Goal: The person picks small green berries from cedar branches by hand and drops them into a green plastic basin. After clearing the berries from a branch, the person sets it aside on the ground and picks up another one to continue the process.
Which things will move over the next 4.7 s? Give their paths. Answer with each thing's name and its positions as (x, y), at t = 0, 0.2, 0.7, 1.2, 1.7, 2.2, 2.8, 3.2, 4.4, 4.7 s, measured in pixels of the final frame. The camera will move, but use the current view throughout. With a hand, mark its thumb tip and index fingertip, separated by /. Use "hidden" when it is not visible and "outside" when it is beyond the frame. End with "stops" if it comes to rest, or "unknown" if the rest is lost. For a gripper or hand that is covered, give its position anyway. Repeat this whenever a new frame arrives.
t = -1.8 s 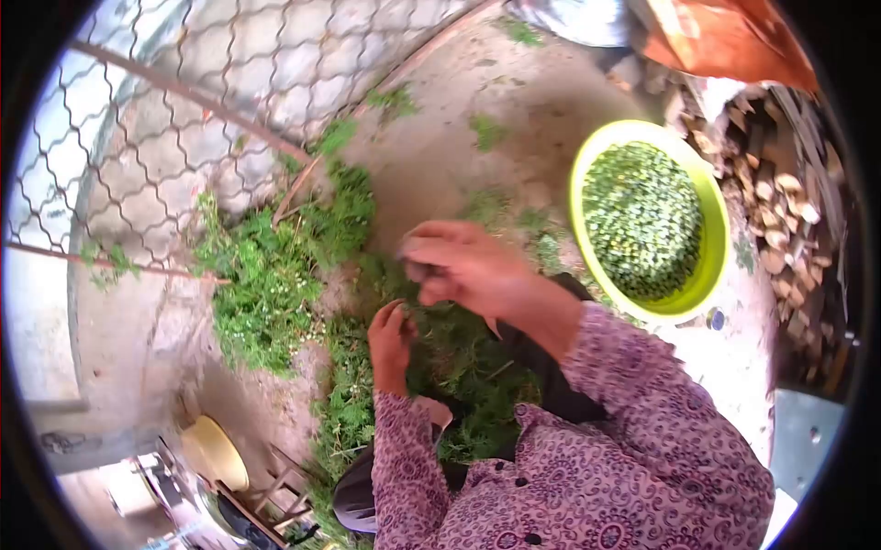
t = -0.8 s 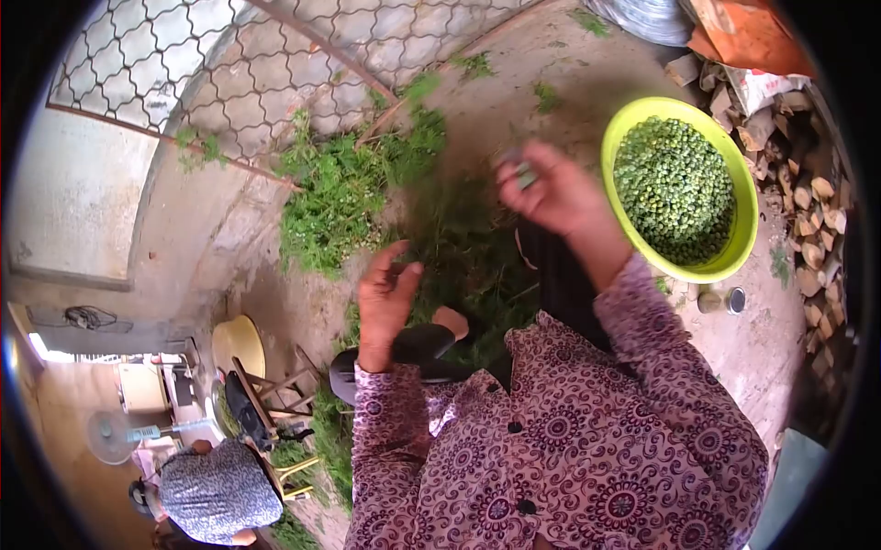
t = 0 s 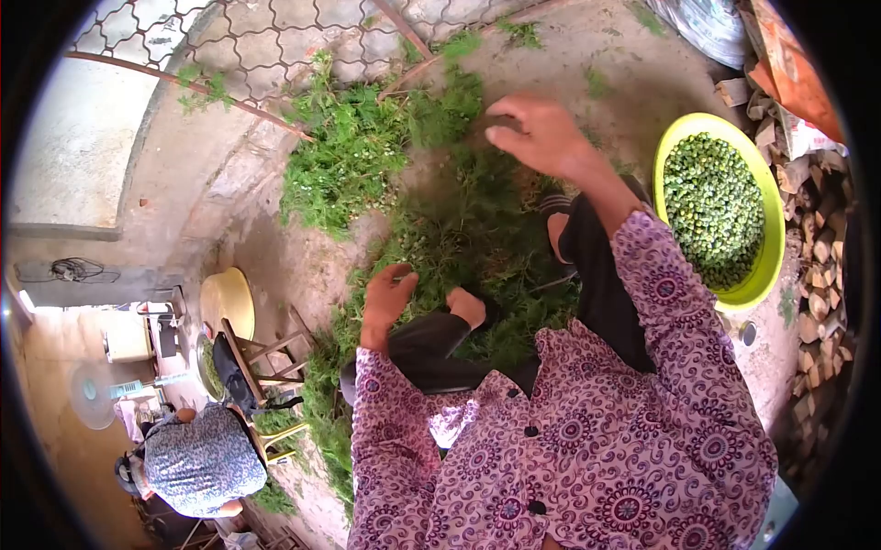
leafy cedar branch with curved stem: hidden hidden (465, 246) (443, 241) (425, 240) (433, 221) (454, 213) (476, 209) (452, 217) (442, 227)
left hand: (413, 277)/(408, 270) (445, 271)/(437, 262) (468, 264)/(451, 248) (428, 251)/(421, 254) (381, 221)/(377, 217) (388, 206)/(380, 203) (412, 214)/(408, 210) (445, 222)/(421, 195) (365, 176)/(370, 176) (361, 192)/(367, 201)
right hand: (497, 132)/(501, 111) (487, 147)/(491, 128) (497, 139)/(501, 124) (503, 140)/(509, 129) (505, 150)/(508, 134) (504, 142)/(495, 102) (487, 146)/(495, 135) (490, 140)/(500, 129) (510, 97)/(516, 95) (506, 97)/(510, 100)

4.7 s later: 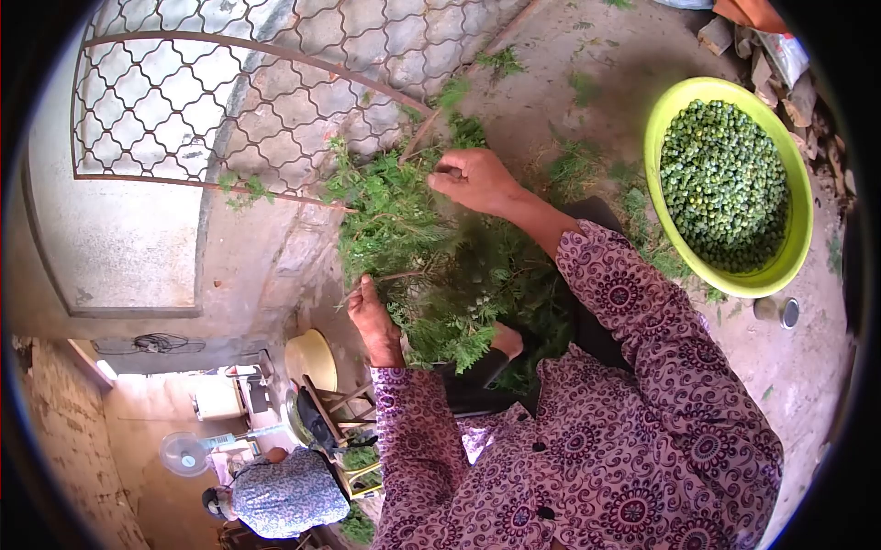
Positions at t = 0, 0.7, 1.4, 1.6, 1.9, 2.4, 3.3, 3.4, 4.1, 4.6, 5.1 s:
leafy cedar branch with curved stem: (434, 289) (456, 284) (456, 288) (435, 288) (432, 277) (423, 301) hidden hidden hidden hidden hidden
small cedar sprig with berries: hidden hidden hidden hidden hidden hidden (429, 278) (430, 282) (449, 297) (461, 301) (445, 305)
left hand: (363, 277)/(371, 281) (389, 273)/(392, 264) (384, 270)/(393, 268) (355, 281)/(365, 275) (350, 286)/(358, 277) (337, 300)/(346, 288) (427, 287)/(434, 285) (433, 291)/(441, 283) (468, 294)/(472, 277) (481, 294)/(479, 282) (421, 299)/(432, 292)
right hand: (432, 182)/(444, 178) (441, 243)/(438, 228) (447, 256)/(447, 245) (467, 242)/(469, 237) (468, 233)/(467, 231) (431, 244)/(433, 236) (423, 260)/(438, 267) (430, 268)/(445, 272) (437, 292)/(454, 290) (449, 297)/(464, 291) (443, 294)/(449, 292)

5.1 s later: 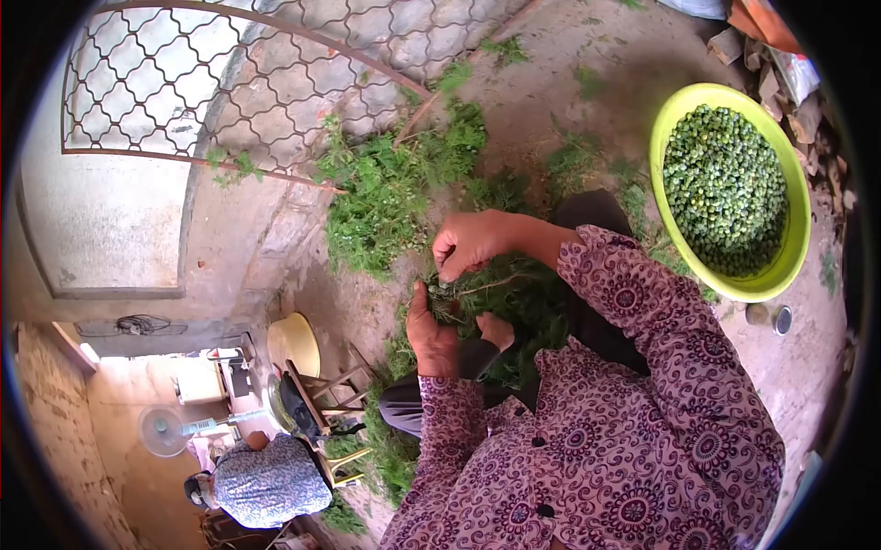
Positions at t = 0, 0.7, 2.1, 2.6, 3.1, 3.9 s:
small cedar sprig with berries: (445, 291) (442, 291) (437, 278) (439, 281) (440, 282) (422, 277)
left hand: (418, 284)/(430, 277) (419, 285)/(430, 274) (412, 274)/(426, 274) (413, 274)/(427, 283) (414, 274)/(433, 273) (394, 277)/(414, 275)
right hand: (446, 279)/(451, 278) (440, 278)/(459, 279) (441, 277)/(451, 274) (441, 276)/(451, 278) (430, 268)/(454, 273) (449, 282)/(450, 280)

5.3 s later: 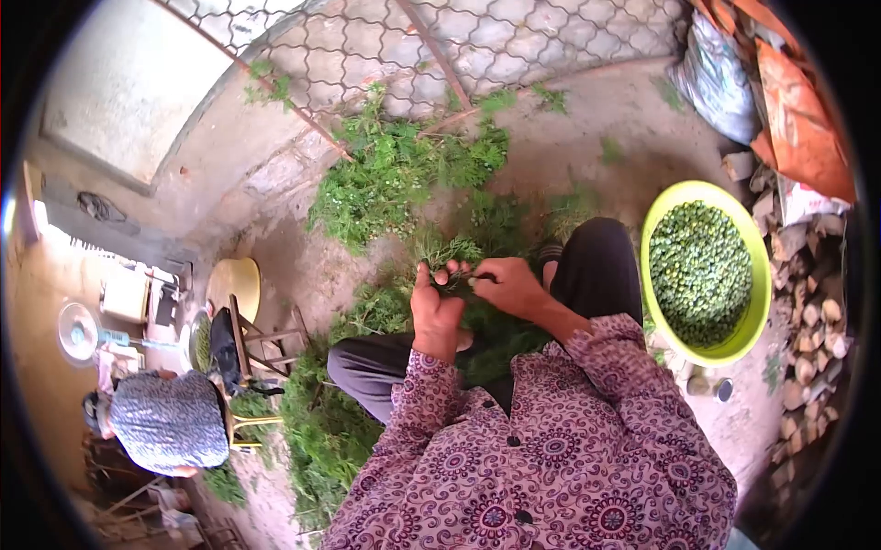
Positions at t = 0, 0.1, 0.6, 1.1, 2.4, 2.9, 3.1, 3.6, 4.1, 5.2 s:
small cedar sprig with berries: (447, 261) (441, 261) (430, 256) (430, 292) hidden hidden hidden hidden hidden hidden
left hand: (419, 264)/(438, 272) (404, 264)/(419, 275) (388, 236)/(397, 243) (407, 252)/(419, 255) (337, 196)/(345, 200) (318, 201)/(332, 201) (338, 193)/(352, 198) (347, 190)/(360, 196) (362, 184)/(373, 194) (363, 193)/(370, 190)
right hand: (478, 283)/(478, 277) (516, 272)/(515, 265) (709, 270)/(726, 254) (474, 263)/(469, 221) (390, 155)/(399, 157) (386, 196)/(388, 190) (399, 201)/(398, 184) (387, 216)/(388, 200) (393, 202)/(390, 186) (405, 211)/(400, 195)

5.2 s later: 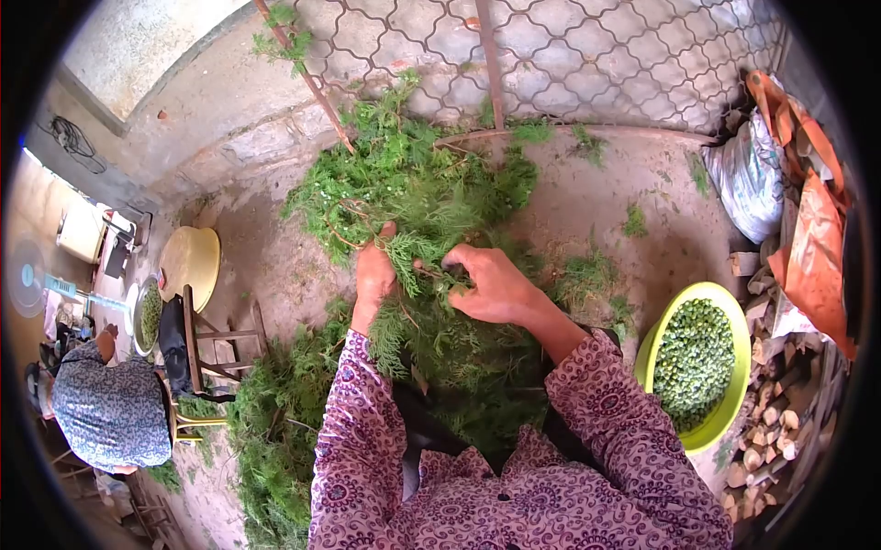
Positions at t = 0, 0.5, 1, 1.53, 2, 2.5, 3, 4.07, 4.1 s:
leafy cedar branch with curved stem: (420, 268) (398, 253) (417, 260) (398, 246) (405, 255) (422, 242) (395, 257) (407, 248) (407, 248)
handful of small green berries: hidden hidden hidden (470, 256) (462, 265) (453, 275) (445, 284) hidden hidden
left hand: (389, 230)/(396, 224) (358, 261)/(358, 251) (395, 231)/(404, 224) (358, 234)/(374, 234) (367, 235)/(382, 226) (397, 228)/(413, 223) (364, 239)/(378, 235) (360, 233)/(376, 221) (359, 234)/(374, 222)
right hand: (456, 287)/(451, 260) (469, 256)/(468, 265) (446, 272)/(463, 255) (469, 248)/(458, 249) (443, 287)/(446, 279) (451, 267)/(459, 251) (448, 286)/(438, 293) (433, 287)/(435, 272) (433, 288)/(436, 274)

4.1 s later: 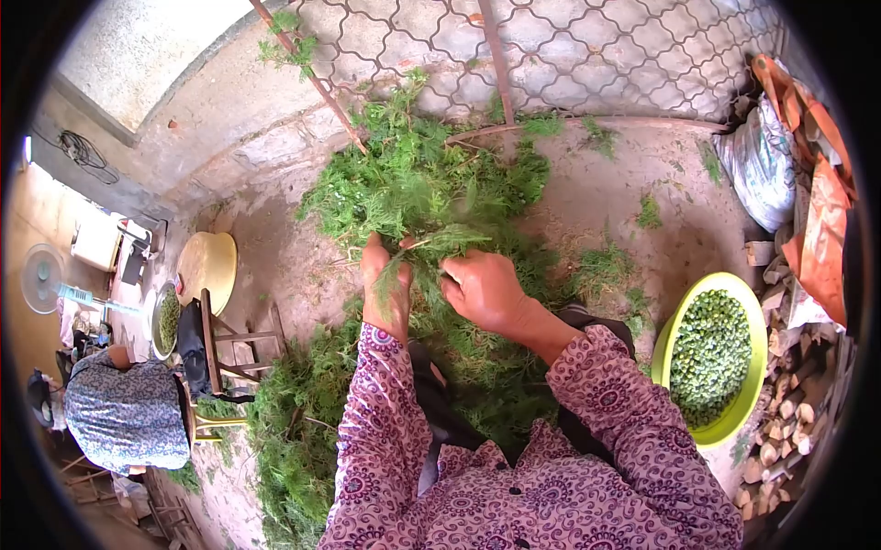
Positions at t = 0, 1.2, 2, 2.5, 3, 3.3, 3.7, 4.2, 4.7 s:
leafy cedar branch with curved stem: (420, 245) (425, 243) (430, 251) (404, 236) (407, 236) (404, 250) (426, 255) (406, 273) (437, 259)
handful of small green berries: hidden hidden hidden (462, 311) (623, 247) hidden hidden hidden hidden
left hand: (373, 232)/(387, 220) (387, 237)/(393, 220) (391, 235)/(404, 226) (352, 224)/(364, 217) (342, 224)/(372, 214) (339, 224)/(366, 213) (374, 221)/(396, 210) (383, 230)/(411, 219) (409, 232)/(409, 223)
right hand: (446, 283)/(449, 270) (458, 267)/(457, 259) (453, 289)/(461, 278) (467, 316)/(461, 318) (625, 228)/(619, 216) (715, 296)/(731, 284) (658, 257)/(663, 240) (433, 301)/(428, 260) (477, 264)/(467, 245)

